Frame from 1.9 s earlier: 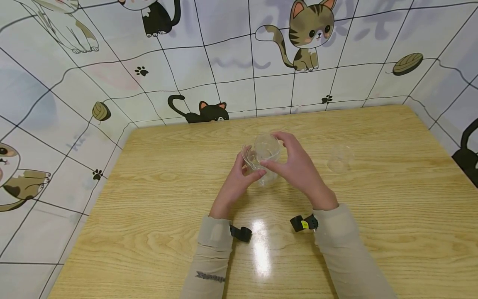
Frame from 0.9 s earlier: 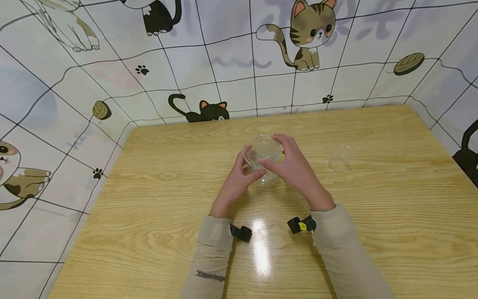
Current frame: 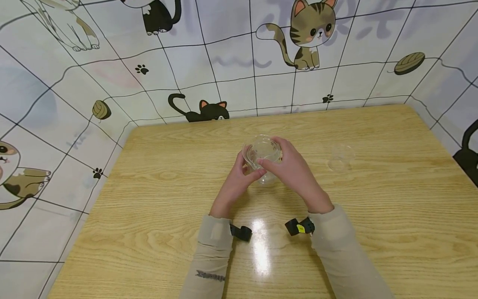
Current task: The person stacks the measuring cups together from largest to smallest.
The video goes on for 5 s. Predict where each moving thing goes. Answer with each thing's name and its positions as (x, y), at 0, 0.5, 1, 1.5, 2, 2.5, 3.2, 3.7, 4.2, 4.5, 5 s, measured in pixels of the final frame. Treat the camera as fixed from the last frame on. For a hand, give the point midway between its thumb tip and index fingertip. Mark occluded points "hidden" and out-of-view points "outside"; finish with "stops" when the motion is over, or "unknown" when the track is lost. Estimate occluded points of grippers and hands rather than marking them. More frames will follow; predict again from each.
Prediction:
right hand: (268, 148) (268, 148) (268, 148) (266, 151) (266, 151) (266, 150) (266, 150) (277, 144) (298, 134) (309, 128) (325, 124)

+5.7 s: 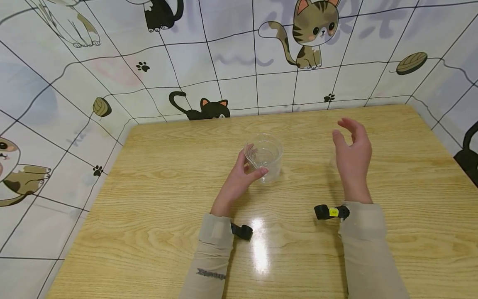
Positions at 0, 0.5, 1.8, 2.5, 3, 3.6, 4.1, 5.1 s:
small clear plastic measuring cup: (343, 157) (343, 157) (329, 155) (323, 152) (322, 151) (318, 152) (319, 153) (316, 156)
right hand: (343, 123) (355, 127) (331, 137) (332, 136) (331, 139) (323, 141) (322, 143) (319, 146)

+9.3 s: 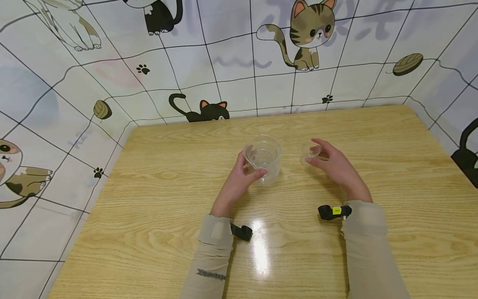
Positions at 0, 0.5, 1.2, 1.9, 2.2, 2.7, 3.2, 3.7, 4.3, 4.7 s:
small clear plastic measuring cup: (310, 153) (310, 153) (308, 153) (307, 152) (307, 152) (307, 151) (307, 148) (309, 144) (310, 133) (304, 129)

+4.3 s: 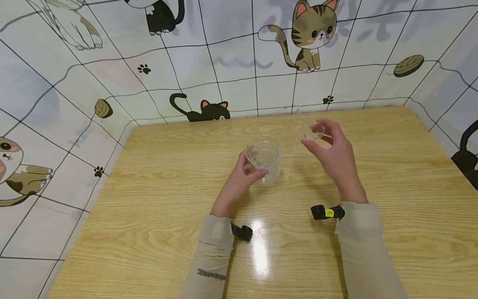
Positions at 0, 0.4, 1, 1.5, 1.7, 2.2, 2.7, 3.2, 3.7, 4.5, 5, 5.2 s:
small clear plastic measuring cup: (311, 135) (305, 130) (294, 133) (289, 133) (288, 134) (286, 136) (279, 139) (277, 141) (275, 144) (272, 147) stops
right hand: (313, 130) (307, 128) (295, 131) (291, 133) (290, 134) (286, 135) (280, 138) (279, 140) (276, 143) stops

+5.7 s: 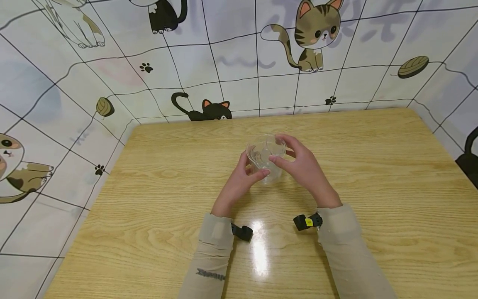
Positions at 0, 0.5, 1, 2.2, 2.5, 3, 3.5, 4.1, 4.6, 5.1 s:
small clear plastic measuring cup: (273, 149) (273, 150) (272, 151) (271, 151) (271, 151) (268, 153) (267, 155) stops

